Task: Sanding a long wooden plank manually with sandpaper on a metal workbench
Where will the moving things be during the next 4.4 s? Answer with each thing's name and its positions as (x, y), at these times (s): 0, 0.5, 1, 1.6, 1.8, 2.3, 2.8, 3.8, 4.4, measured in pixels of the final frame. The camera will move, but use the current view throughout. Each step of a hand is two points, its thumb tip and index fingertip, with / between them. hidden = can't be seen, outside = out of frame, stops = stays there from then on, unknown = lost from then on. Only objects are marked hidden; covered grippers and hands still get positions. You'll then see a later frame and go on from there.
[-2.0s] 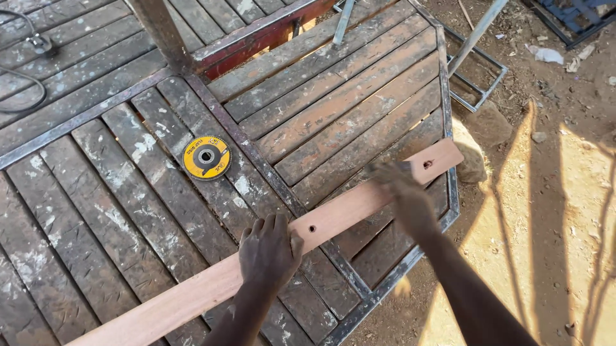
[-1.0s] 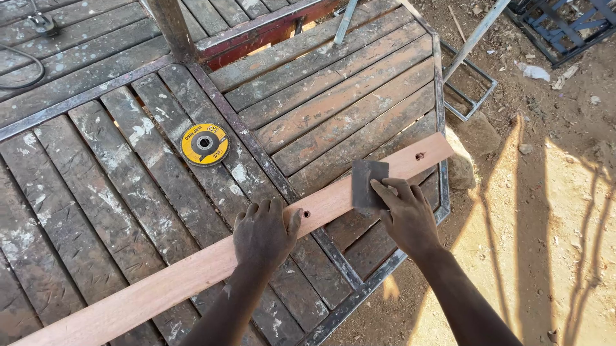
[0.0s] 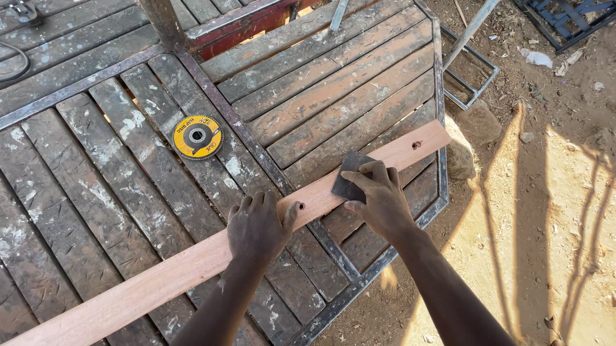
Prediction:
long wooden plank: (149, 288) (148, 289) (147, 289) (142, 289) (141, 293) (133, 298) (137, 295) (131, 297) (143, 291)
dark sandpaper piece: (353, 177) (356, 185) (406, 139) (308, 177) (350, 164) (363, 172) (350, 178) (281, 208) (378, 183)
left hand: (297, 205)/(274, 207) (296, 204)/(273, 206) (299, 205)/(273, 205) (299, 232)/(277, 199) (291, 233)/(277, 201) (261, 253)/(245, 223) stops
right hand: (347, 201)/(345, 171) (358, 193)/(351, 161) (410, 150)/(413, 143) (322, 197)/(309, 178) (344, 183)/(341, 162) (356, 189)/(354, 162) (328, 205)/(315, 180) (270, 237)/(259, 218) (374, 191)/(360, 177)

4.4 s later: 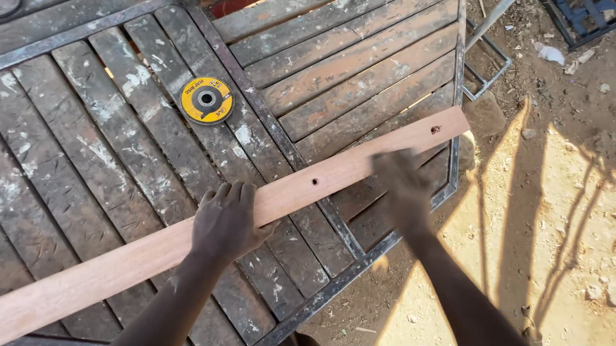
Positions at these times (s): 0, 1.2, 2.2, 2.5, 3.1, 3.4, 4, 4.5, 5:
long wooden plank: (149, 255) (140, 257) (159, 250) (155, 251) (117, 271) (120, 268) (185, 248) (227, 231) (218, 236)
dark sandpaper piece: (393, 163) (379, 173) (323, 186) (444, 139) (316, 169) (314, 170) (378, 145) (278, 202) (313, 202)
left hand: (270, 227)/(253, 192) (270, 227)/(252, 191) (269, 226)/(251, 192) (272, 226)/(256, 191) (263, 231)/(249, 192) (91, 310)/(67, 270) (180, 279)/(158, 242) (252, 248)/(232, 216) (244, 250)/(226, 218)
right hand: (387, 171)/(375, 155) (372, 191)/(366, 168) (324, 197)/(324, 184) (432, 137)/(435, 129) (303, 192)/(298, 162) (300, 185)/(297, 162) (360, 155)/(364, 133) (257, 226)/(252, 197) (295, 228)/(290, 204)

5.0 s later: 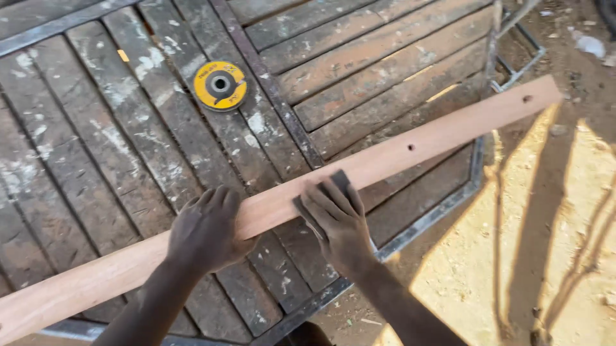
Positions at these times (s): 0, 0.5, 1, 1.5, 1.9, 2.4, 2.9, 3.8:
long wooden plank: (226, 227) (229, 223) (241, 216) (255, 209) (269, 201) (273, 196) stops
dark sandpaper piece: (325, 197) (343, 197) (390, 202) (369, 188) (348, 196) (360, 191) (355, 193) (377, 184)
left hand: (252, 243)/(235, 209) (252, 244)/(232, 207) (277, 237)/(246, 197) (320, 182)/(296, 180) (317, 180)/(294, 177) (309, 180)/(297, 179) stops
right hand: (305, 223)/(301, 198) (325, 219)/(322, 198) (404, 195)/(391, 192) (384, 169)/(381, 177) (349, 185)/(353, 201) (367, 180)/(354, 188) (357, 182)/(354, 189) (380, 167)/(377, 185)

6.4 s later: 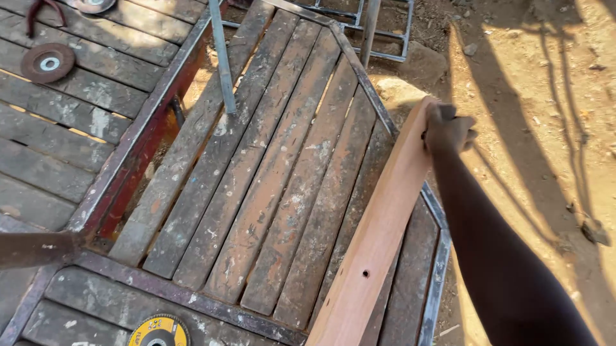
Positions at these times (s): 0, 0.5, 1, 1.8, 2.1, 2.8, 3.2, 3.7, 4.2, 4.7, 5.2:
dark sandpaper piece: (441, 117) (431, 140) (412, 185) (349, 332) outside (365, 301) (369, 291) (357, 337) (349, 343) (352, 322) (351, 319)
right hand: (428, 106)/(464, 121) (416, 126)/(453, 135) (405, 167)/(432, 185) (336, 309)/(379, 329) (325, 340)/outside (352, 278)/(393, 292) (354, 270)/(407, 281) (345, 315)/(384, 317) (338, 317)/(364, 323) (340, 304)/(375, 305) (341, 296)/(347, 293)

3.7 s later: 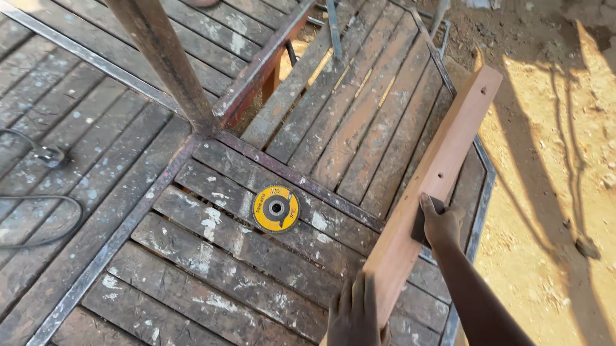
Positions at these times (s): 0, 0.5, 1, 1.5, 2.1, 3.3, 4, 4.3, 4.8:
long wooden plank: (380, 284) (380, 278) (377, 274) (379, 276) (379, 277) (375, 295) (377, 297) (375, 304) (376, 308)
dark sandpaper piece: (427, 219) (424, 218) (422, 211) (425, 205) (418, 223) (405, 265) (385, 295) (394, 258) (397, 282)
left hand: (382, 324)/(369, 274) (405, 279)/(391, 230) (409, 269)/(386, 229) (409, 273)/(386, 232) (409, 274)/(386, 233) outside/(340, 322) outside/(342, 326) outside/(340, 323) (355, 345)/(344, 333)
right hand: (425, 195)/(447, 210) (422, 193)/(434, 209) (420, 190)/(438, 203) (422, 183)/(420, 190) (415, 198)/(433, 211) (400, 242)/(420, 250) (382, 273)/(402, 282) (395, 238)/(396, 243) (413, 269)/(412, 274)

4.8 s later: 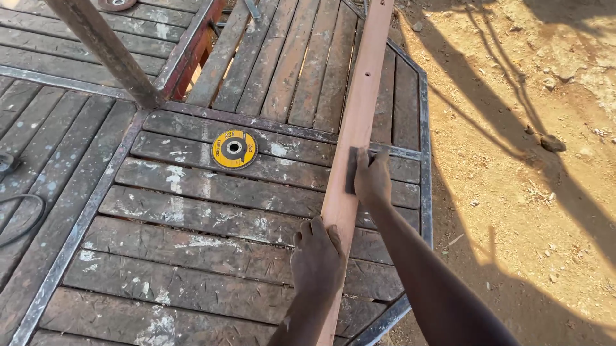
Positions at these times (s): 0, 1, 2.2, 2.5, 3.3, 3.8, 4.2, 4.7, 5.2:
long wooden plank: (343, 190) (341, 202) (341, 193) (340, 197) (339, 199) (337, 201) (333, 211) (332, 208) (329, 230)
dark sandpaper piece: (358, 170) (349, 261) (355, 176) (343, 279) (347, 211) (336, 241) (332, 251) (334, 242) outside
left hand: (334, 228)/(323, 226) (316, 224)/(317, 224) (314, 224)/(315, 230) (311, 222)/(312, 230) (309, 232)/(314, 235) (291, 300)/(296, 306) (285, 336)/(284, 321) (286, 331)/(286, 327) outside
right hand: (365, 148)/(371, 161) (346, 232)/(362, 243) (361, 153)/(364, 161) (344, 248)/(353, 261) (345, 189)/(366, 197) (330, 220)/(359, 226) (321, 231)/(358, 234) (324, 221)/(361, 226) (305, 337)/(338, 340)

